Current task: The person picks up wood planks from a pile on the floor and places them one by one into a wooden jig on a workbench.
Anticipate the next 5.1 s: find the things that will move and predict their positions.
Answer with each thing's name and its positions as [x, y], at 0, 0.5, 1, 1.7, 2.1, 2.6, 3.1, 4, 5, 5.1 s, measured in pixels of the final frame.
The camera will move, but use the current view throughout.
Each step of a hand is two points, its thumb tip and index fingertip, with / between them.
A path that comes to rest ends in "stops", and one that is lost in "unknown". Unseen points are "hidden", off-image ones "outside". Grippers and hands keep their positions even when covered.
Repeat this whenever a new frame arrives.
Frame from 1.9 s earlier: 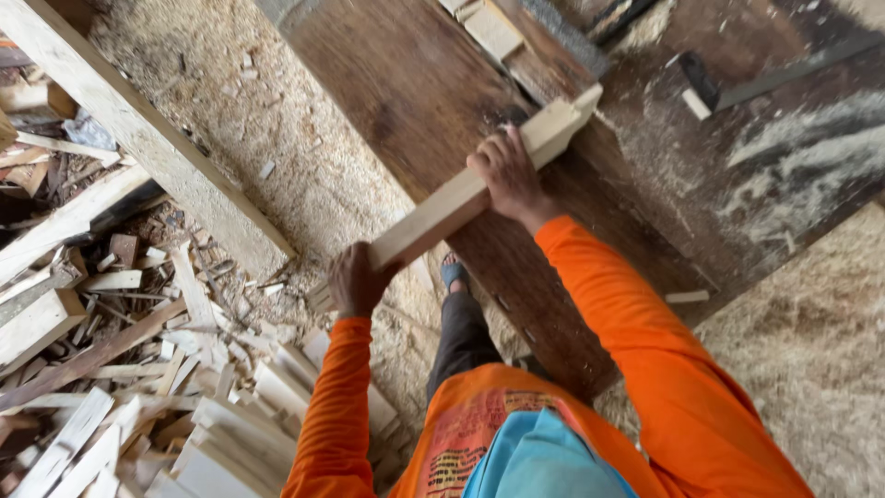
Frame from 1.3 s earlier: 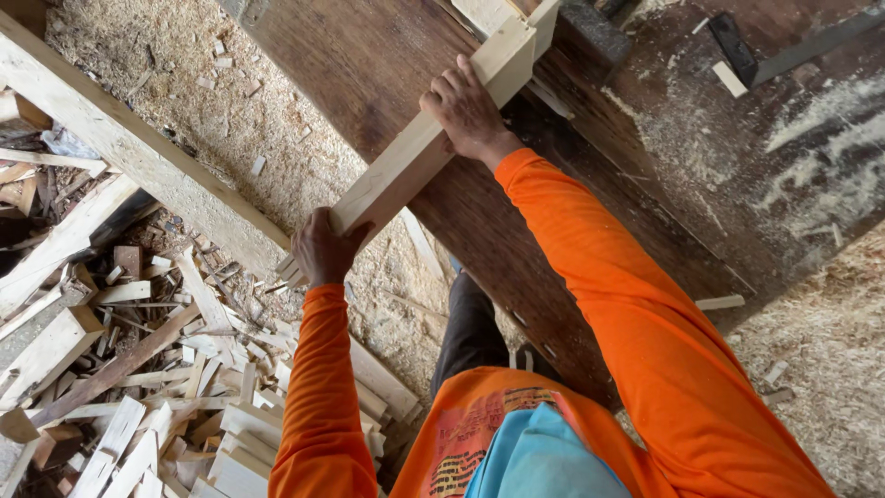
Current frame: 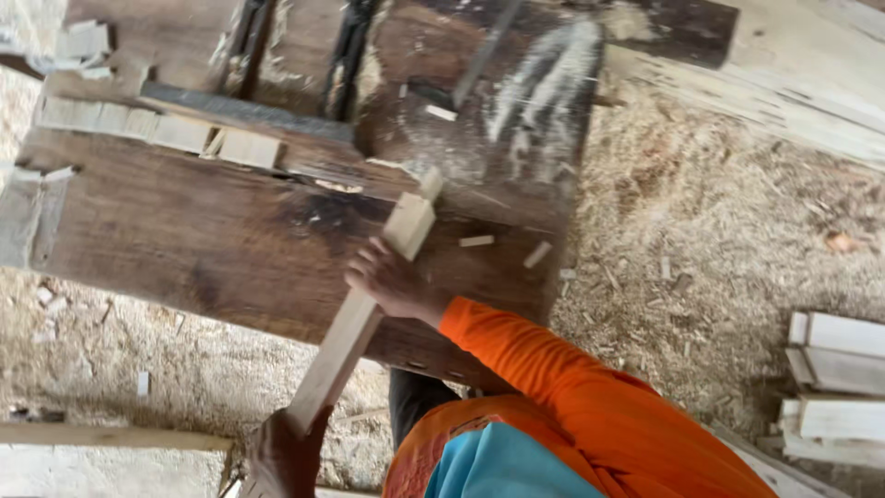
pale wood plank with tenon ends: [346, 339] [520, 330] [555, 317] [510, 317] [518, 329] [506, 382] [463, 400] [305, 281] [243, 270] [237, 269]
left hand: [331, 413]/[293, 426] [460, 370]/[437, 348] [467, 360]/[439, 326] outside [581, 485]/[570, 493] outside outside [272, 417]/[261, 431] [190, 407]/[191, 420] [183, 405]/[184, 418]
right hand: [366, 290]/[354, 280] [566, 332]/[572, 293] [575, 324]/[570, 275] [588, 310]/[561, 278] [559, 319]/[542, 303] [528, 390]/[511, 392] [534, 390]/[480, 341] [354, 273]/[311, 231] [288, 257]/[236, 216] [281, 253]/[229, 213]

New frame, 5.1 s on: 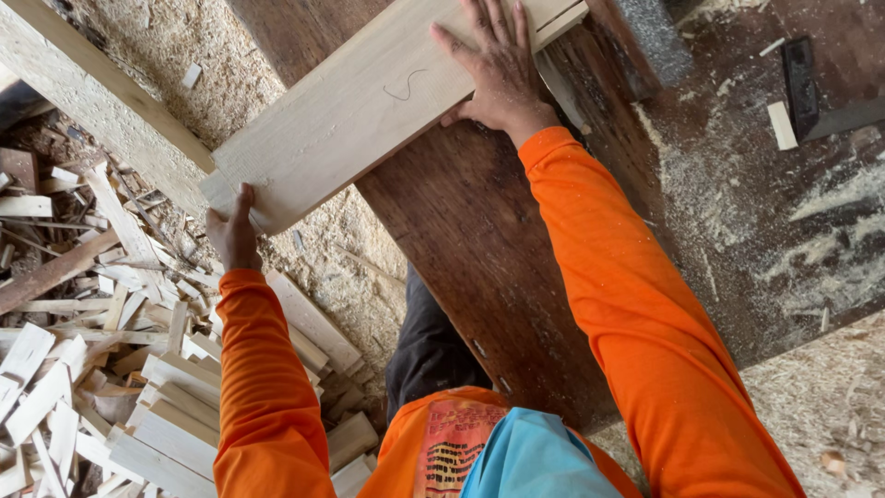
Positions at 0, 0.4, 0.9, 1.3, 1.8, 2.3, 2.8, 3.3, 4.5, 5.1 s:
pale wood plank with tenon ends: [387, 94] [362, 63] outside [287, 75] [471, 338] [473, 295] [451, 183] [416, 124] outside [361, 188]
left hand: [243, 189]/[236, 197] [227, 160]/[217, 177] [174, 81]/[144, 83] [176, 187]/[186, 196] [286, 361]/[300, 333] [289, 326]/[331, 332] [309, 263]/[301, 257] [264, 216]/[264, 218] [155, 61]/[156, 87] [219, 259]/[209, 271]
right hand: [446, 121]/[434, 25] [429, 89]/outside outside [336, 99]/[321, 32] [506, 379]/[535, 330] [535, 346]/[545, 265] [510, 228]/[500, 129] [471, 172]/[454, 62] unknown

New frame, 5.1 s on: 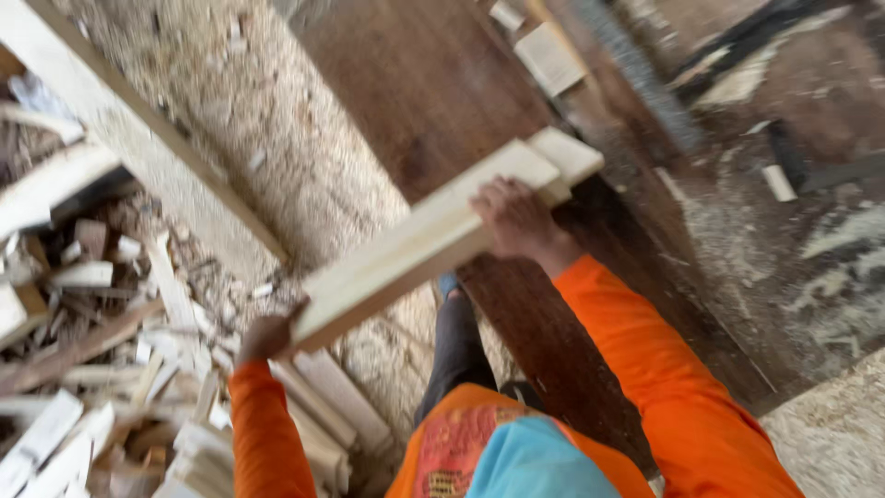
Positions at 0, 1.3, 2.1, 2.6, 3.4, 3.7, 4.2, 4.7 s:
pale wood plank with tenon ends: [431, 242] [458, 184] [510, 281] [536, 287] [483, 230] [472, 188] [455, 176] [447, 171]
left hand: [303, 306]/[287, 320] [400, 246]/[355, 247] [439, 325]/[395, 314] [482, 385]/[448, 323] [427, 298]/[385, 290] [410, 259]/[370, 255] [391, 237]/[351, 239] [390, 236]/[351, 232]
right hand: [484, 237]/[476, 208] [500, 156]/[497, 122] [545, 247]/[528, 200] [581, 295]/[596, 249] [533, 186]/[523, 170] [511, 150]/[506, 132] [497, 127]/[491, 116] [499, 147]/[494, 115]

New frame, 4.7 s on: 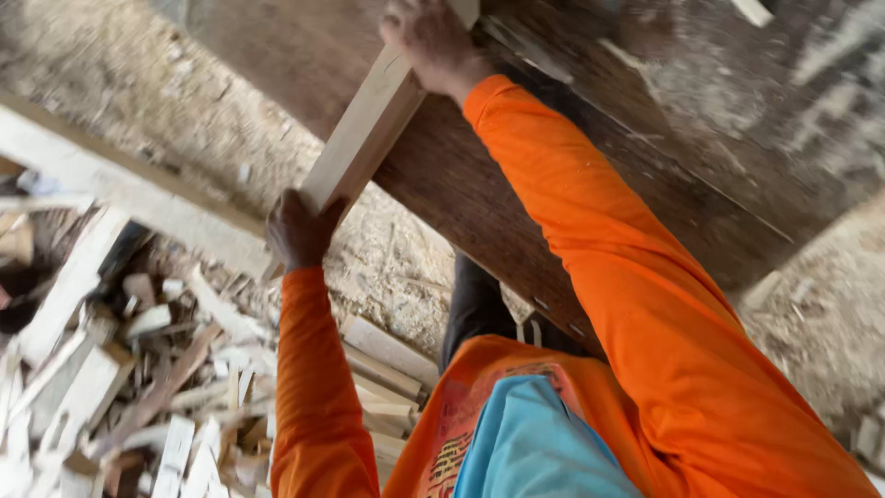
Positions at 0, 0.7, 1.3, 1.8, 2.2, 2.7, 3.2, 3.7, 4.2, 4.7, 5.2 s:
pale wood plank with tenon ends: [373, 118] [590, 295] [621, 263] [653, 257] [604, 260] [661, 238] [632, 387] [640, 429] outside outside outside
left hand: [348, 203]/[309, 212] [580, 386]/[558, 364] [602, 375]/[590, 349] [599, 361]/[584, 326] [528, 454]/[495, 458] [668, 491]/[671, 495] outside outside outside [803, 482]/[819, 478] outside
right hand: [416, 71]/[394, 38] [741, 376]/[749, 348] [756, 392]/[759, 350] [756, 390]/[772, 345] [769, 408]/[761, 354] [781, 424]/[758, 382] [752, 497]/[725, 471] outside/[675, 491] outside [685, 479]/[690, 470] [645, 473]/[640, 458]

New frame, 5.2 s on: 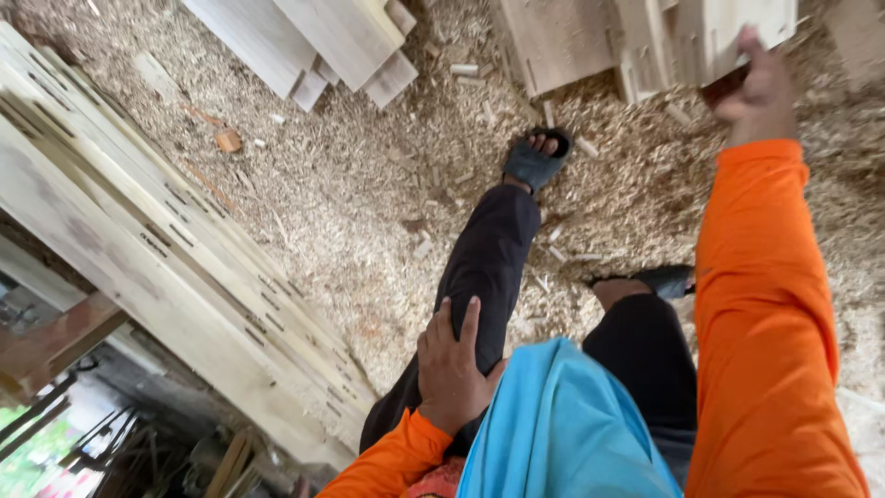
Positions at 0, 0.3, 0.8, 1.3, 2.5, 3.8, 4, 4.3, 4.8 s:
pale wood plank with slotted ends: [744, 25] [805, 41] outside outside outside outside outside outside outside
left hand: [506, 362]/[475, 294] [517, 375]/[486, 310] [621, 262]/[661, 274] outside outside outside outside outside outside
right hand: [761, 28]/[742, 25] [764, 51]/[735, 39] outside outside outside outside outside outside outside

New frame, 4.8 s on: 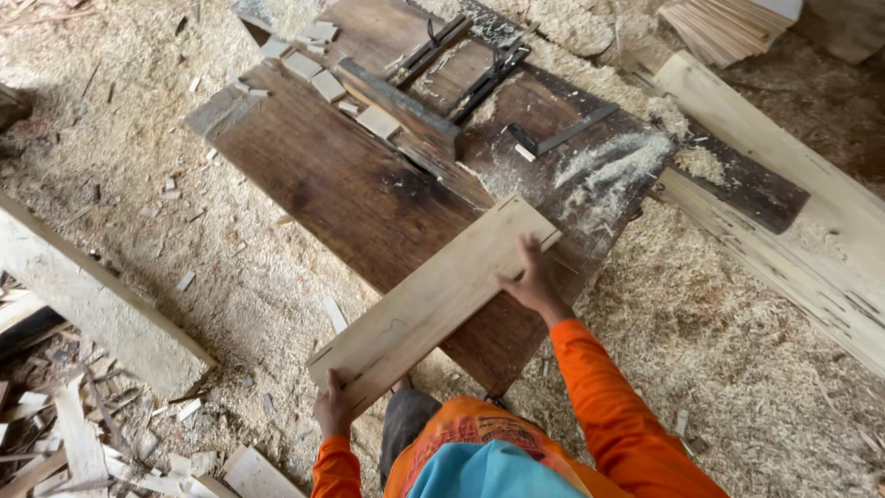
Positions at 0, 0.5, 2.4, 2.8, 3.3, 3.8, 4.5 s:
pale wood plank with slotted ends: [434, 302] [435, 301] [444, 304] [446, 311] [395, 268] [392, 267] [374, 228]
left hand: [335, 361]/[336, 373] [324, 349]/[331, 373] [335, 376]/[345, 398] [343, 405]/[339, 420] [305, 354]/[308, 368] [310, 351]/[313, 364] [282, 320]/[280, 334]
right hand: [496, 284]/[517, 237] [528, 309]/[560, 268] unknown

